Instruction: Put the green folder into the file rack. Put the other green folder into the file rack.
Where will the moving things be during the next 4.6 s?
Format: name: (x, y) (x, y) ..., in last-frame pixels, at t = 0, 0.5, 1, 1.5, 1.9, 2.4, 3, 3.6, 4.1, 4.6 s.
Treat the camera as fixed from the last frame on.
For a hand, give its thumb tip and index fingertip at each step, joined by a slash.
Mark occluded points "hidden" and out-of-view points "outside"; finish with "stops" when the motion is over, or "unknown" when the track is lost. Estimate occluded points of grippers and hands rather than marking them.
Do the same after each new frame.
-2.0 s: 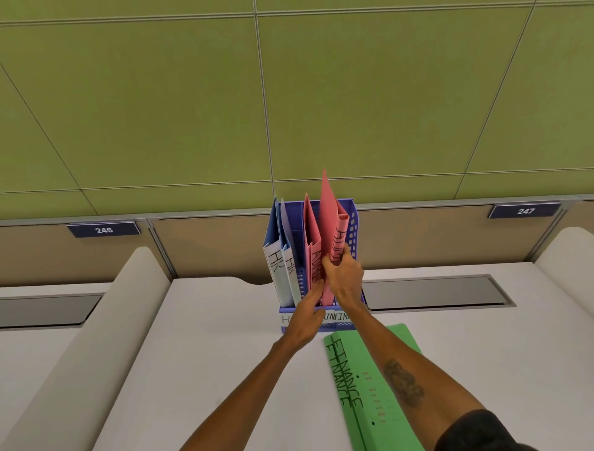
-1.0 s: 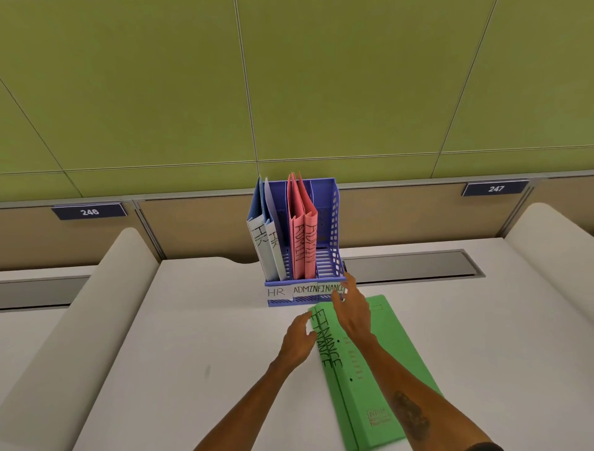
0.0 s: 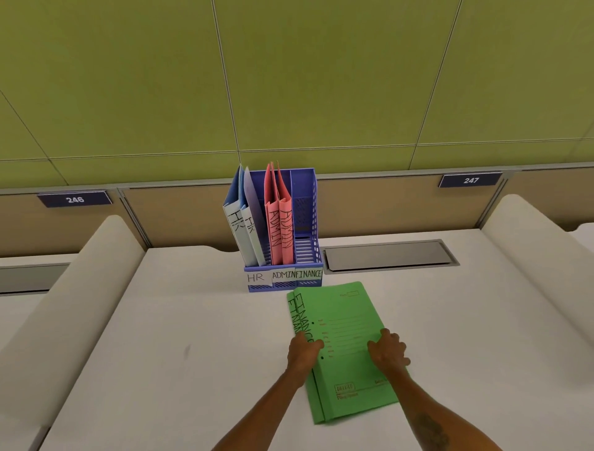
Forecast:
green FINANCE folder: (349, 346) (355, 340) (361, 310) (353, 248) (349, 230) (323, 193) (306, 181) (297, 200) (296, 209) (298, 218)
left hand: (321, 346)/(316, 338) (344, 343)/(317, 315) (353, 315)/(336, 285) (352, 289)/(339, 274) (355, 282)/(338, 258) (326, 263)/(313, 240) (301, 255)/(304, 230) (299, 265)/(298, 241) (298, 272)/(295, 249) (299, 326)/(295, 307)
right hand: (372, 345)/(382, 335) (374, 343)/(383, 333) (358, 282)/(366, 290) (336, 255)/(351, 250) (341, 241)/(349, 231) (318, 215)/(320, 208) (302, 202)/(306, 198) (293, 221)/(299, 213) (296, 238)/(304, 223) (334, 305)/(347, 290)

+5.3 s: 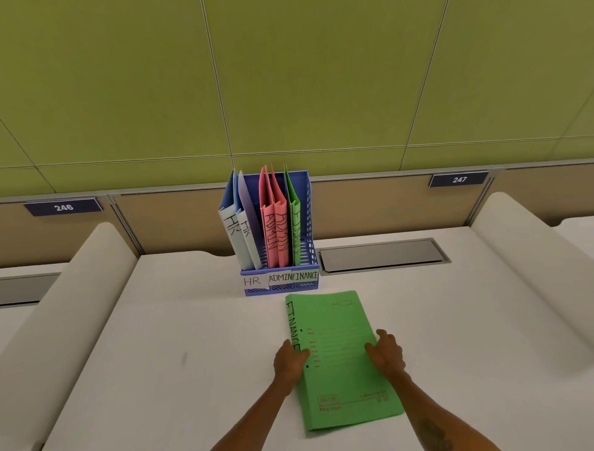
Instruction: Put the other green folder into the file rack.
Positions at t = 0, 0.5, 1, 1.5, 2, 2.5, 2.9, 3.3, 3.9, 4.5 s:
green FINANCE folder: (341, 357) (344, 327) (335, 288) (332, 288) (338, 270) (339, 269) (345, 265) (346, 223) (322, 179) (310, 201)
left hand: (308, 353)/(301, 348) (313, 329)/(306, 312) (305, 312)/(299, 292) (310, 330)/(313, 307) (324, 311)/(321, 287) (335, 319)/(334, 301) (335, 325)/(339, 297) (327, 281)/(333, 255) (300, 249)/(297, 223) (287, 258)/(291, 233)
right hand: (368, 346)/(378, 331) (377, 321)/(385, 314) (366, 299)/(378, 281) (354, 289)/(371, 271) (332, 279)/(350, 253) (322, 290)/(340, 268) (335, 294)/(343, 284) (337, 253)/(344, 248) (311, 207)/(314, 201) (299, 227)/(306, 221)

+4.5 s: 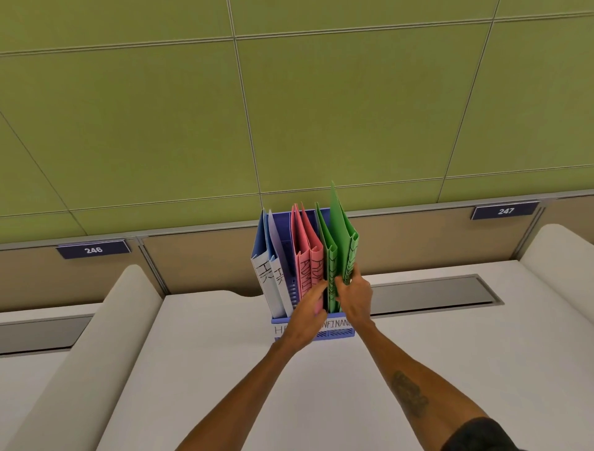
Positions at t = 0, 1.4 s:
green FINANCE folder: (345, 242) (341, 264)
left hand: (325, 310)/(329, 281) (310, 314)/(311, 283)

